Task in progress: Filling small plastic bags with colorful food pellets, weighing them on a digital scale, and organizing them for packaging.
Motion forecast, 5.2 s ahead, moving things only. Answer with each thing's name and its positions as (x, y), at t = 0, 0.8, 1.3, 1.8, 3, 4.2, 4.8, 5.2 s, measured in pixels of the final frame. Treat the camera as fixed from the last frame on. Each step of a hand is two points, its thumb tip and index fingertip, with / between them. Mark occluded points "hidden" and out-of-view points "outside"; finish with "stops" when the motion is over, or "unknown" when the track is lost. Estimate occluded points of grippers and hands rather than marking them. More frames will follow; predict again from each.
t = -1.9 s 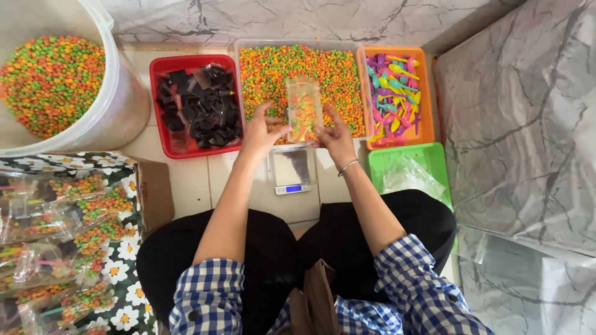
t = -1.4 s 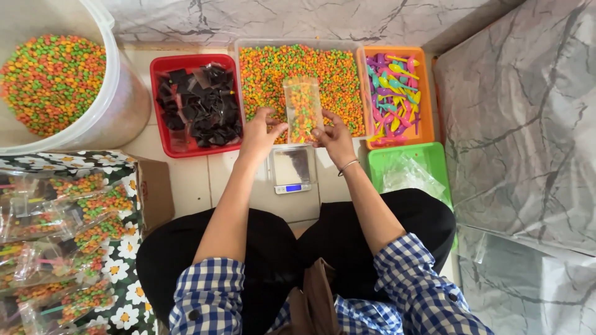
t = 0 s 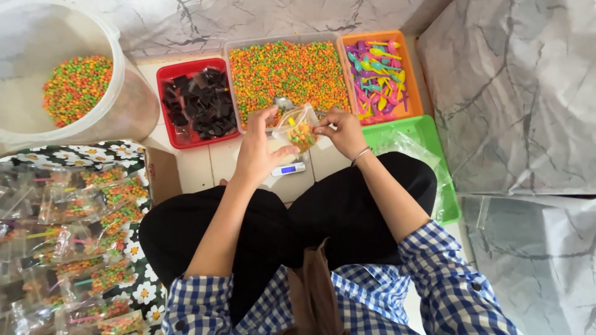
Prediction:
clear plastic bag of pellets: (298, 129) (283, 150) (283, 150) (283, 150) (283, 150) (253, 126) (131, 97) (126, 91)
left hand: (302, 150)/(275, 107) (261, 153)/(255, 155) (261, 155)/(244, 160) (242, 159)/(240, 164) (259, 159)/(249, 163) (267, 149)/(233, 95) (144, 98)/(100, 82) (135, 90)/(94, 72)
right hand: (314, 133)/(317, 128) (349, 140)/(347, 133) (338, 137)/(337, 131) (342, 121)/(350, 125) (352, 115)/(343, 113) (273, 143)/(246, 118) (236, 107)/(221, 98) (228, 118)/(222, 109)

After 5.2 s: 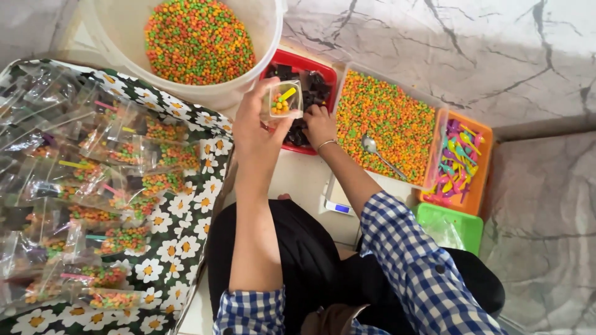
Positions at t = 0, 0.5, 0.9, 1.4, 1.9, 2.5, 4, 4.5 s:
clear plastic bag of pellets: (283, 101) (310, 109) (358, 156) (393, 219) (318, 162) (269, 135) (351, 196) (409, 286)
dark sauce sachet: hidden (342, 114) (406, 156) (420, 220) (386, 174) (319, 126) hidden hidden
dark sauce sachet: hidden hidden hidden hidden hidden hidden (373, 196) (436, 322)
left hand: (299, 110)/(277, 77) (326, 125)/(309, 87) (368, 180)/(366, 136) (407, 241)/(405, 202) (338, 178)/(317, 152) (289, 140)/(256, 118) (378, 211)/(354, 175) (426, 281)/(428, 260)
right hand: (305, 132)/(305, 120) (350, 111)/(345, 105) (420, 151)/(414, 140) (421, 221)/(427, 209) (402, 169)/(395, 164) (327, 133)/(316, 120) (388, 195)/(391, 187) outside/(452, 329)

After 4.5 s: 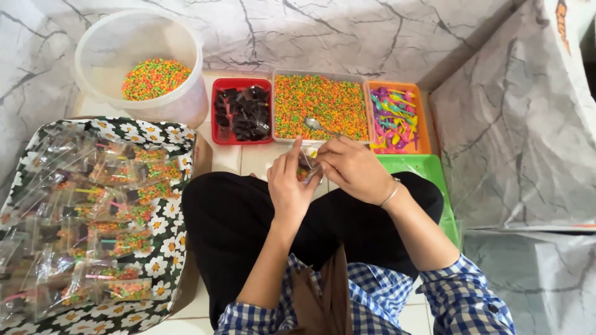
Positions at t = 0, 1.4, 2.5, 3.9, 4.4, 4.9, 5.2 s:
clear plastic bag of pellets: (305, 167) (370, 227) (368, 223) (367, 225) stops
left hand: (326, 169)/(301, 139) (378, 223)/(366, 220) (377, 213)/(371, 195) (369, 207)/(370, 203) (369, 208)/(370, 205) (373, 208)/(374, 206) (374, 211)/(375, 209)
right hand: (319, 162)/(324, 169) (394, 221)/(388, 213) (386, 214)/(388, 200) (385, 213)/(384, 205) (381, 212)/(381, 206) stops

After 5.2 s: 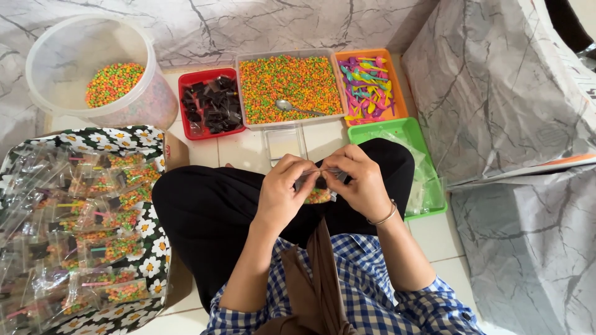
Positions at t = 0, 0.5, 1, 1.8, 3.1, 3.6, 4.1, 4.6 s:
clear plastic bag of pellets: (318, 188) (316, 185) (315, 186) (232, 181) (76, 240) hidden hidden hidden
left hand: (317, 173)/(316, 170) (318, 169)/(315, 166) (315, 174)/(315, 171) (224, 171)/(223, 166) (118, 234)/(104, 232) (250, 143)/(252, 138) (262, 179)/(255, 172) (253, 175)/(243, 170)
right hand: (324, 172)/(322, 167) (326, 172)/(325, 167) (320, 174)/(320, 168) (355, 133)/(361, 135) (356, 149)/(369, 147) (404, 141)/(397, 135) (465, 188)/(463, 181) (412, 180)/(422, 180)

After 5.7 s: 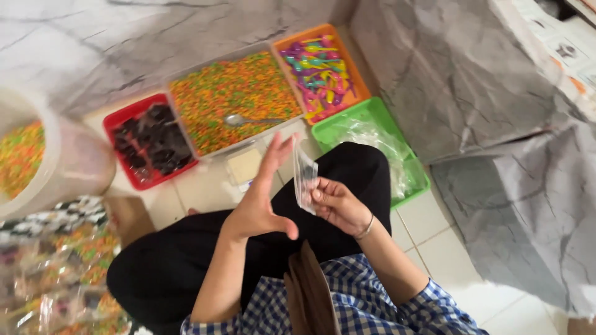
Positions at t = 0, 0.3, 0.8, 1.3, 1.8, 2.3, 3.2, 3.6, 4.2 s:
clear plastic zip bag: (305, 179) (276, 200) (285, 215) (289, 195) (292, 152) (299, 112) (303, 102) (298, 104) (250, 121)
small plastic spoon: hidden hidden hidden hidden hidden hidden hidden (323, 72) (250, 98)
left hand: (299, 247)/(279, 133) (298, 237)/(264, 163) (296, 231)/(280, 181) (267, 210)/(262, 182) (301, 169)/(291, 138) (307, 123)/(298, 102) (313, 114)/(301, 91) (310, 116)/(294, 90) (273, 129)/(246, 104)
right hand: (312, 190)/(310, 188) (291, 209)/(281, 199) (283, 213)/(283, 210) (294, 205)/(303, 188) (336, 134)/(340, 132) (332, 98)/(330, 97) (327, 104)/(320, 96) (328, 76)/(324, 72) (248, 116)/(238, 103)

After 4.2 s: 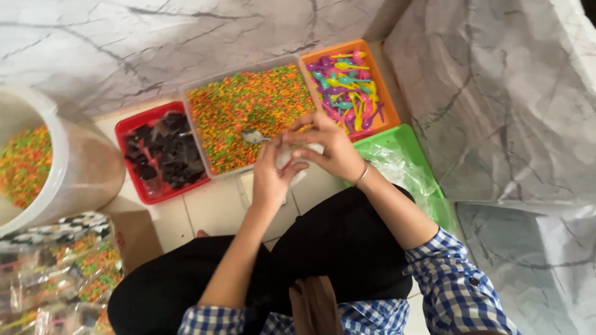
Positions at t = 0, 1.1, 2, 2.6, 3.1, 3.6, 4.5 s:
clear plastic zip bag: (291, 158) (212, 148) (222, 165) (226, 163) (210, 150) (214, 149) (227, 154)
metal spoon: (261, 138) (288, 117) (287, 141) (270, 148) (265, 121) (282, 152) (260, 143)
left hand: (312, 166)/(286, 135) (232, 160)/(203, 135) (240, 175)/(221, 149) (246, 175)/(225, 149) (227, 156)/(199, 141) (234, 157)/(208, 137) (244, 165)/(216, 142)
right hand: (291, 155)/(283, 139) (308, 124)/(306, 120) (305, 136)/(305, 135) (290, 138)/(288, 140) (294, 117)/(288, 116) (299, 150)/(298, 149) (283, 135)/(281, 136)

